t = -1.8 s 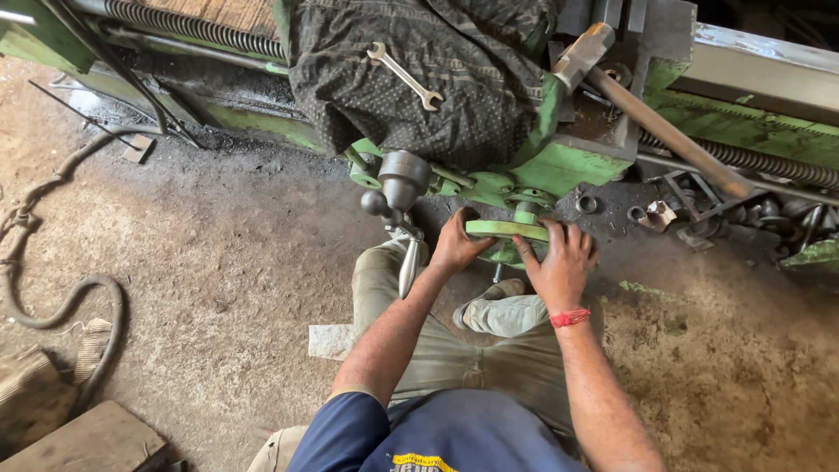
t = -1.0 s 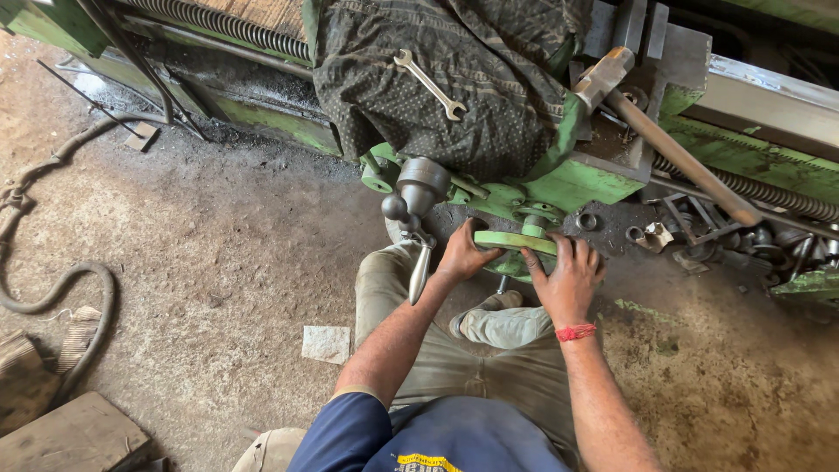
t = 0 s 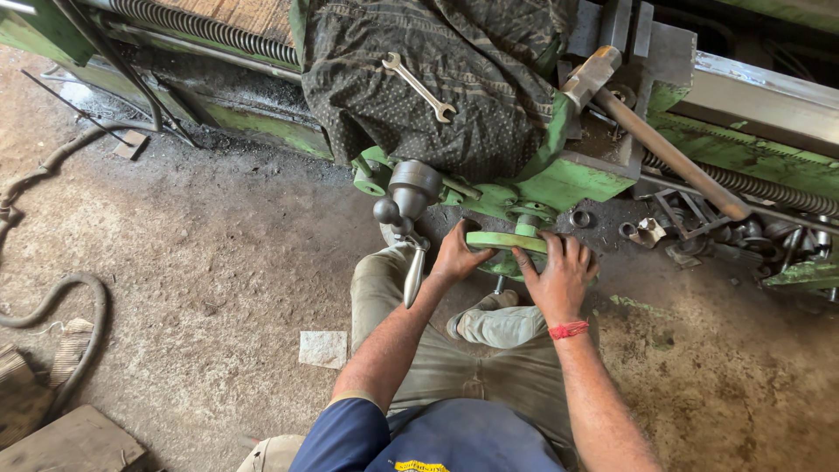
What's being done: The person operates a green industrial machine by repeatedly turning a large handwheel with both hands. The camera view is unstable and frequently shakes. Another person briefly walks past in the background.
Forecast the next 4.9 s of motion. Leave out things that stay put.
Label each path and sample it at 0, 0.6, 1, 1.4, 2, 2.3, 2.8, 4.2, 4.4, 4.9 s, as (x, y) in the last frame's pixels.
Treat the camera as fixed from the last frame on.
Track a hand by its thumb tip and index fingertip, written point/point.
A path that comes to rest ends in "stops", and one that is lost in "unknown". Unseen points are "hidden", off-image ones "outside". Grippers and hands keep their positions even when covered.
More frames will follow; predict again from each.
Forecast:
large green handwheel: (519, 248) (520, 249) (521, 249) (523, 250) (527, 251) (527, 251) (529, 252) (533, 253) (520, 251) (517, 266)
left hand: (493, 250)/(475, 222) (492, 250)/(475, 225) (492, 249)/(476, 227) (492, 250)/(477, 226) (492, 250)/(476, 226) (492, 251)/(477, 228) (493, 250)/(478, 228) (485, 247)/(468, 221) (480, 247)/(458, 218) (477, 260)/(462, 233)
right hand: (512, 252)/(543, 235) (511, 252)/(543, 234) (511, 251)/(542, 234) (511, 252)/(542, 234) (511, 252)/(542, 233) (510, 251)/(541, 234) (510, 251)/(541, 234) (526, 257)/(557, 229) (546, 260)/(569, 238) (549, 275)/(567, 266)

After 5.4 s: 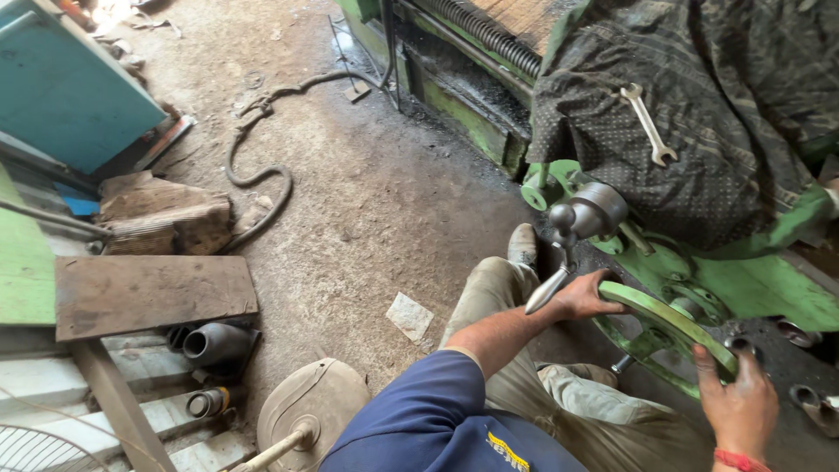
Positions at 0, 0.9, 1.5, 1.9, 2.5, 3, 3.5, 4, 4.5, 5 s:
large green handwheel: (665, 330) (703, 343) (708, 349) (709, 349) (711, 350) (717, 351) (716, 343) (715, 343) stops
left hand: (622, 308)/(614, 277) (657, 314)/(655, 295) (668, 303)/(651, 294) (668, 298)/(650, 292) (665, 299)/(648, 293) (671, 299)/(658, 292) (671, 292)/(653, 285) (664, 292)/(653, 284) (662, 296)/(653, 285) (654, 298)/(649, 283)
right hand: (695, 348)/(726, 357) (715, 352)/(753, 350) (765, 391)/(775, 372) (765, 388)/(774, 375) (763, 386)/(778, 379) (767, 384)/(791, 378) stops

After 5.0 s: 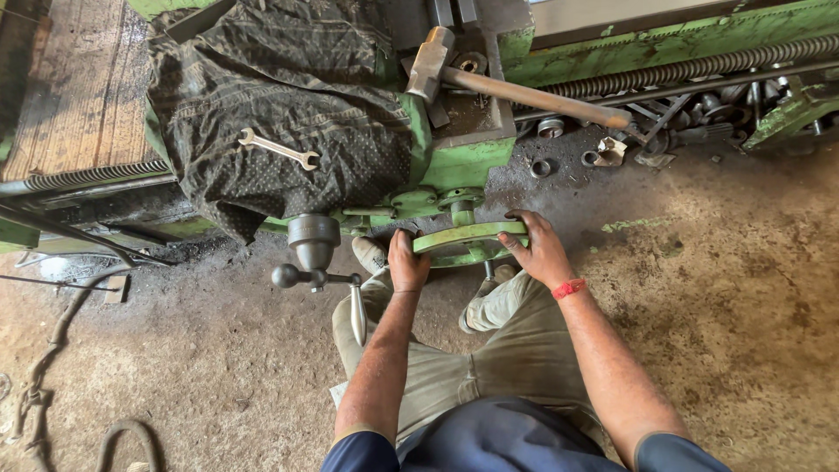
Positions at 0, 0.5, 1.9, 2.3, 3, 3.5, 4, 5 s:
right hand: (499, 237)/(510, 216) (497, 237)/(510, 216) (493, 236)/(507, 213) (492, 235)/(507, 213) (487, 234)/(503, 211) (485, 236)/(501, 213) stops

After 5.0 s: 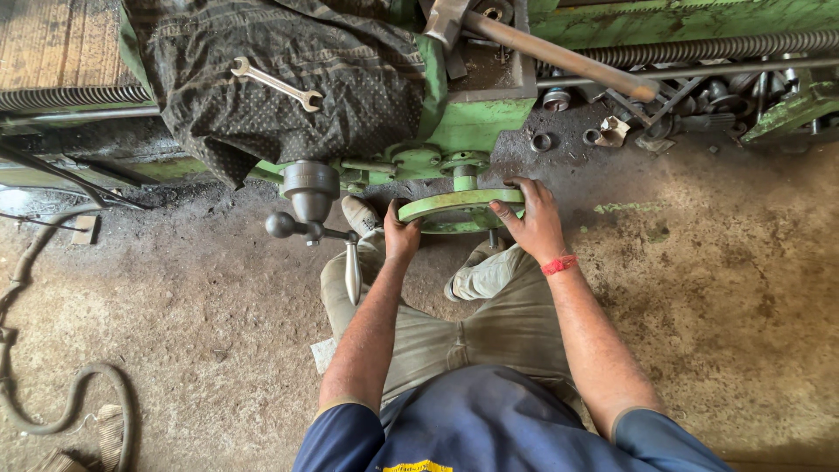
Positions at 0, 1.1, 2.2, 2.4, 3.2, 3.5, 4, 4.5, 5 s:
left hand: (420, 216)/(399, 197) (421, 217)/(406, 200) (422, 218)/(399, 200) (422, 218)/(405, 199) (422, 219)/(416, 203) stops

